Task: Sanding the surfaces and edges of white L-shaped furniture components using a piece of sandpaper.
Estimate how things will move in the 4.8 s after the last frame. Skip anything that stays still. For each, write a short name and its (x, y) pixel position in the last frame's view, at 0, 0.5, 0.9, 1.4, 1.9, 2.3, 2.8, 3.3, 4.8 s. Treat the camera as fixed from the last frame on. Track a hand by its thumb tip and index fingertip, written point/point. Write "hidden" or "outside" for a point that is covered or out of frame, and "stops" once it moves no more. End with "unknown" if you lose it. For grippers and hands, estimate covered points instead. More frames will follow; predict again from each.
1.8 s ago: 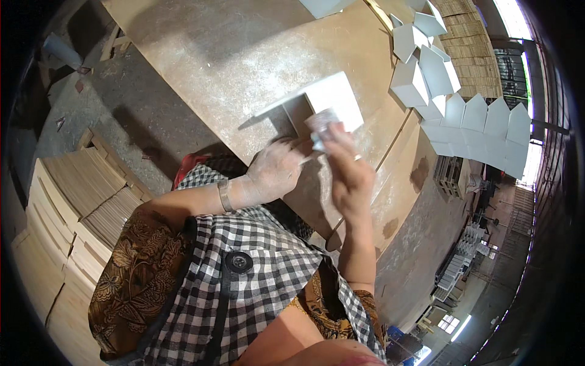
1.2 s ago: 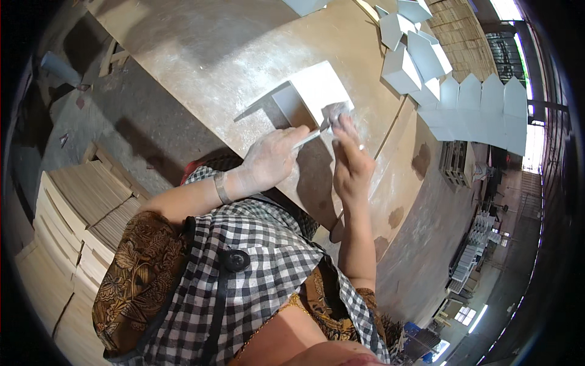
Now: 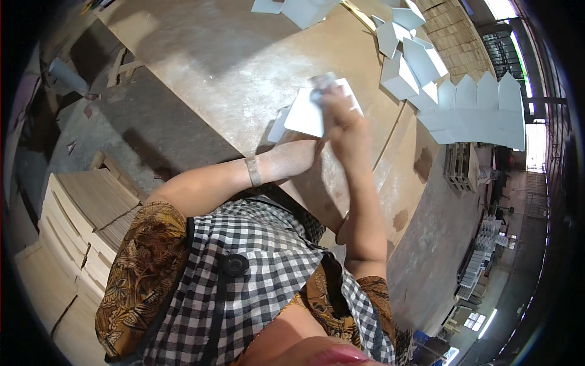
folded gray sandpaper: (322, 87) (317, 81) (272, 115) (263, 126) (394, 144) (329, 117) (294, 108) (290, 120) (353, 93)
white house-shaped furniture component: (315, 114) (313, 113) (314, 111) (314, 106) (327, 118) (314, 124) (317, 125) (324, 123) (324, 120)
left hand: (314, 149)/(313, 152) (311, 157)/(312, 150) (319, 152)/(321, 143) (309, 153)/(321, 142) (306, 142)/(320, 129) (300, 156)/(302, 149) (286, 148)/(301, 145) (298, 156)/(295, 146) (329, 156)/(341, 125)
right hand: (331, 113)/(323, 97) (320, 104)/(317, 92) (292, 153)/(277, 132) (283, 160)/(271, 140) (396, 156)/(399, 145) (333, 141)/(332, 125) (306, 140)/(301, 119) (301, 152)/(295, 126) (341, 117)/(343, 103)

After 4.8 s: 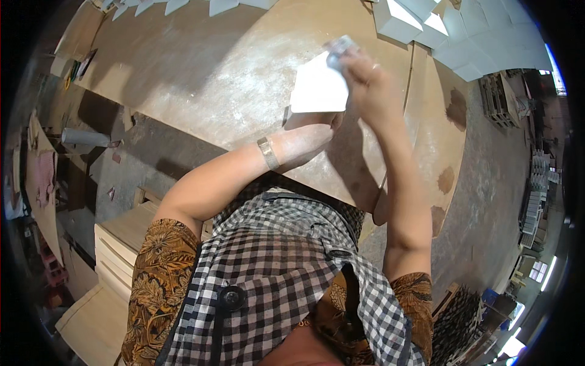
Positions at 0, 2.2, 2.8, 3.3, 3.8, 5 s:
folded gray sandpaper: (340, 51) (327, 113) (389, 129) (390, 144) (387, 166) (389, 170)
white house-shaped furniture component: (319, 91) (363, 101) (199, 40) (221, 59) stops
left hand: (342, 128)/(345, 91) (346, 125)/(362, 110) (210, 43)/(213, 57) (277, 62)/(243, 80) outside outside
right hand: (337, 81)/(334, 66) (347, 137)/(339, 121) (391, 151)/(393, 137) (389, 160)/(386, 149) (388, 177)/(387, 171) (396, 182)/(392, 175)

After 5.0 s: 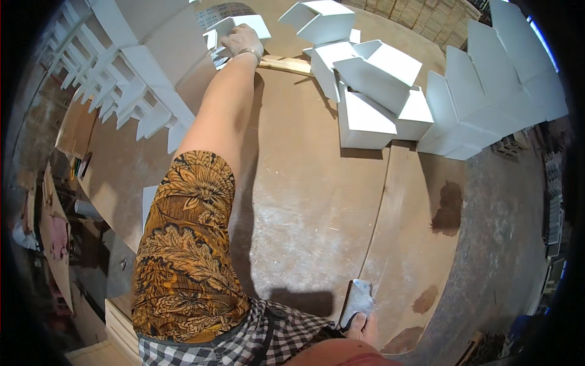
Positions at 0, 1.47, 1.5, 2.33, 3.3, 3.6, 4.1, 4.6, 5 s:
folded gray sandpaper: (358, 301) (305, 255) (297, 260) (317, 257) (319, 232) (250, 300) (258, 278) (327, 220) (303, 263)
white house-shaped furniture component: (238, 31) (281, 287) (286, 279) (288, 289) (289, 276) (279, 299) (292, 279) (288, 279) (281, 286)
left hand: (248, 39)/(238, 30) (284, 294)/(289, 285) (286, 290)/(288, 282) (293, 294)/(286, 288) (311, 284)/(321, 270) (300, 297)/(307, 275) (301, 285)/(305, 267) (298, 292)/(308, 272) (296, 295)/(309, 278)
right hand: (361, 316)/(364, 302) (305, 282)/(299, 265) (303, 285)/(296, 268) (326, 283)/(315, 270) (326, 256)/(325, 235) (283, 326)/(254, 315) (267, 305)/(252, 291) (330, 236)/(338, 208) (310, 281)/(324, 253)

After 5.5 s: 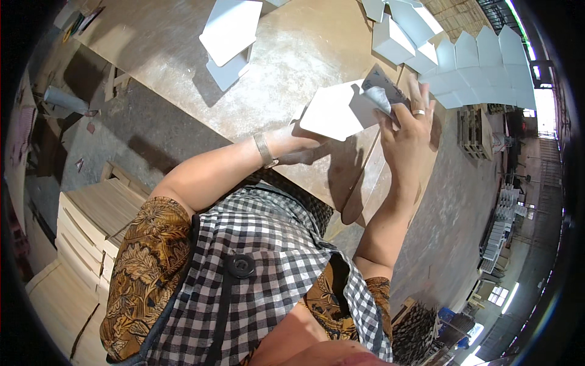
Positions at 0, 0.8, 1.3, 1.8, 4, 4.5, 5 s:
folded gray sandpaper: (382, 91) (373, 91) (335, 99) (320, 110) (354, 107) (376, 115) (359, 101)
white house-shaped furniture component: (336, 111) (334, 111) (341, 110) (344, 110) (330, 105) (330, 105) (340, 96)
left hand: (314, 147)/(331, 135) (318, 147)/(332, 131) (321, 147)/(332, 127) (319, 145)/(329, 130) (332, 126)/(339, 112) (332, 122)/(339, 112) (334, 93)/(345, 94)
right hand: (383, 112)/(393, 112) (369, 103)/(375, 86) (333, 119)/(332, 103) (310, 136)/(305, 111) (353, 125)/(350, 103) (372, 132)/(365, 122) (351, 117)/(353, 99)

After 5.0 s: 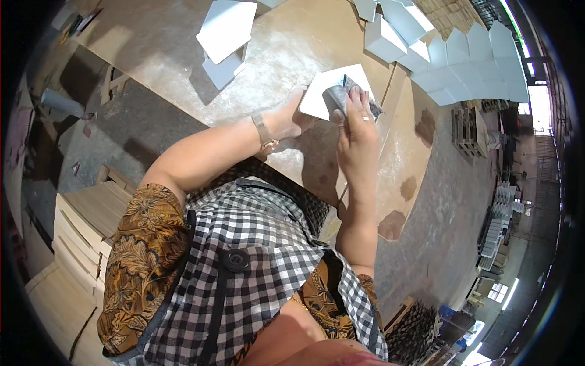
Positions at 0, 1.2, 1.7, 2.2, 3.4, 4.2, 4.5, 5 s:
folded gray sandpaper: (352, 97) (355, 48) (356, 82) (364, 54) (349, 51) (361, 71) (327, 85) (316, 89)
white house-shaped furniture component: (333, 93) (326, 84) (325, 86) hidden (322, 87) (329, 85) stops
left hand: (327, 91)/(338, 91) (341, 102)/(352, 78) (333, 99)/(341, 84) unknown
right hand: (344, 113)/(346, 95) (328, 81)/(328, 57) (341, 97)/(340, 76) (346, 71)/(351, 52) (346, 63)/(347, 60) (356, 83)/(359, 76) (315, 100)/(325, 81) (305, 111)/(310, 82)

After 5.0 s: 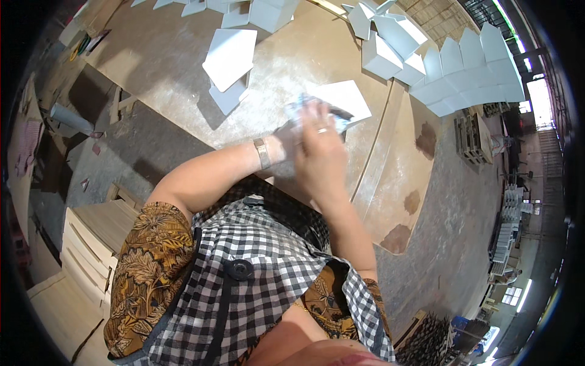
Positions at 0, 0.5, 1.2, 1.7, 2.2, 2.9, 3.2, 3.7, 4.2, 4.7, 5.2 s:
folded gray sandpaper: (317, 112) (389, 112) (352, 116) (356, 97) (361, 133) (349, 149) (368, 131) (370, 137) (348, 135) (362, 132) (361, 118)
white house-shaped furniture component: (335, 107) (341, 119) (325, 132) (322, 134) (327, 131) (329, 130) (329, 132) (328, 130) (329, 130) (327, 130) (323, 129)
left hand: (326, 116)/(340, 111) (341, 126)/(347, 121) (301, 168)/(305, 160) (316, 158)/(310, 158) (315, 163)/(313, 158) (313, 165)/(319, 156) (318, 162)/(324, 152) (312, 162)/(310, 156) (299, 168)/(297, 161) (309, 164)/(306, 161) (302, 163)/(302, 159)
right hand: (308, 133)/(311, 105) (378, 135)/(385, 113) (347, 131)/(349, 114) (343, 108)/(345, 94) (352, 152)/(350, 131) (344, 172)/(340, 149) (360, 149)/(360, 127) (356, 152)/(362, 133) (351, 146)/(356, 128) (358, 151)/(360, 131) (351, 137)/(349, 117)

